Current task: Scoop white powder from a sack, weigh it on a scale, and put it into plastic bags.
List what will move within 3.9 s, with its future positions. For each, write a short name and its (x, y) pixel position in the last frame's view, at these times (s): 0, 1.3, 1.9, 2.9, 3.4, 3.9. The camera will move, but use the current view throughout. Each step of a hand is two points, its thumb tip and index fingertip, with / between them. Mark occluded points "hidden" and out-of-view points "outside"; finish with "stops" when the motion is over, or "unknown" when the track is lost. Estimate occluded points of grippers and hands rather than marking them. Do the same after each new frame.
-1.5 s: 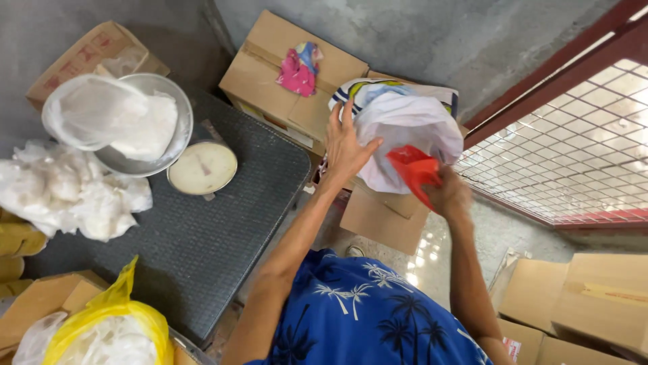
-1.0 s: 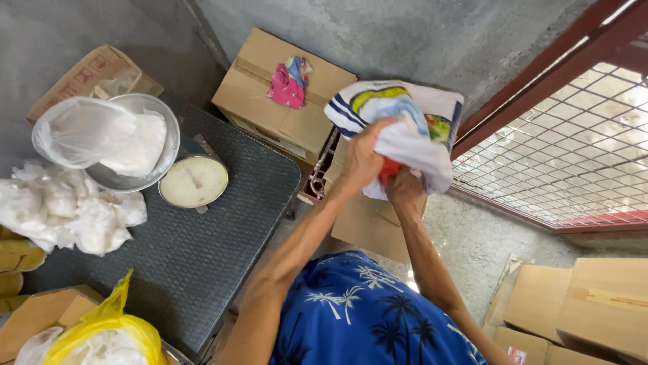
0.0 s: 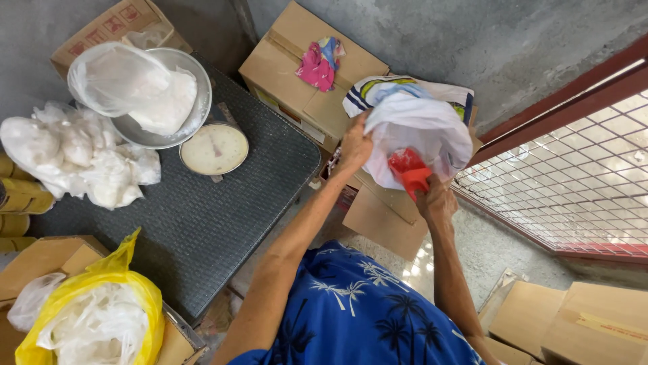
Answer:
white printed sack: (415, 130) (343, 161) stops
red plastic scoop: (409, 170) (238, 206) stops
clear plastic bag of white powder: (137, 88) (137, 88) (133, 104) (95, 93) (99, 98) (7, 163)
left hand: (375, 128)/(371, 109) (71, 151)/(63, 139) (40, 102)/(44, 103) (67, 90)/outside (21, 68)/(39, 65) outside
right hand: (417, 191)/(428, 179) (161, 108)/(163, 87) (120, 69)/(119, 61) (11, 23)/(1, 13) (144, 76)/(153, 61) (178, 113)/(180, 85)

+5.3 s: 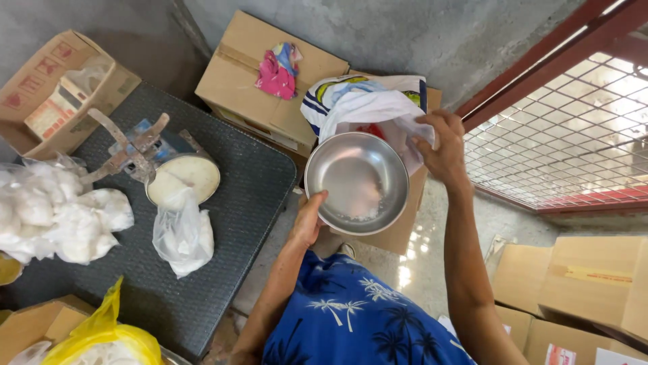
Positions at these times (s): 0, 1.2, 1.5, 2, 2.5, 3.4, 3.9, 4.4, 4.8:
white printed sack: (373, 112) (386, 124) (381, 115) (377, 124) (376, 146) stops
red plastic scoop: (373, 131) (373, 131) (373, 131) (373, 131) (373, 131) (373, 131) (373, 131) (373, 131) (341, 154)
metal weighing bowl: (356, 184) (364, 88) (375, 100) (375, 110) (372, 120) (261, 142) (142, 173) (115, 157) (115, 157)
left hand: (323, 193)/(328, 188) (338, 110)/(332, 82) (362, 135)/(348, 106) (353, 134)/(349, 103) (362, 160)/(351, 134) (229, 190)/(210, 177) (75, 240)/(71, 226) (80, 228)/(43, 238) (276, 129)/(269, 107)
right hand: (417, 140)/(420, 119) (417, 119)/(425, 106) (423, 111)/(432, 102) (420, 119)/(426, 112) (451, 89)/(417, 69) (301, 148)/(299, 130) (171, 160)/(166, 152) (253, 206)/(245, 199) (348, 165)/(359, 151)

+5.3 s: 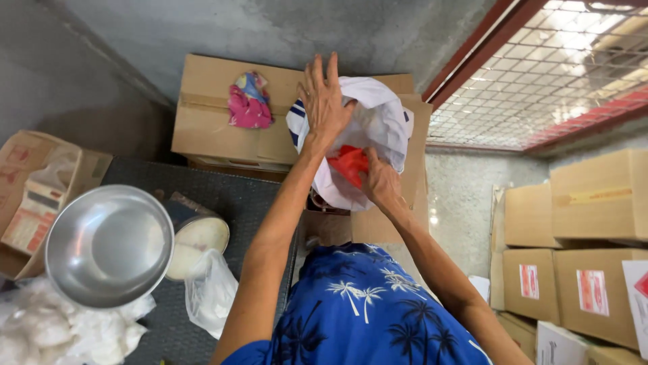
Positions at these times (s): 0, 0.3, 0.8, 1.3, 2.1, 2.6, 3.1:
white printed sack: (362, 132) (361, 136) (354, 119) (364, 121) (366, 123) (368, 120) (369, 126)
red plastic scoop: (349, 164) (352, 167) (363, 153) (367, 144) (393, 151) (374, 154) (393, 151)
left hand: (355, 100)/(332, 55) (349, 92)/(345, 77) (308, 122)/(295, 110) (325, 133)/(314, 119) (354, 133)/(337, 115) stops
right hand: (362, 172)/(366, 149) (360, 175)/(366, 164) (378, 155)/(372, 148) (363, 157)/(364, 152) (424, 152)/(428, 133) (387, 180)/(381, 152) (406, 159)/(409, 155)

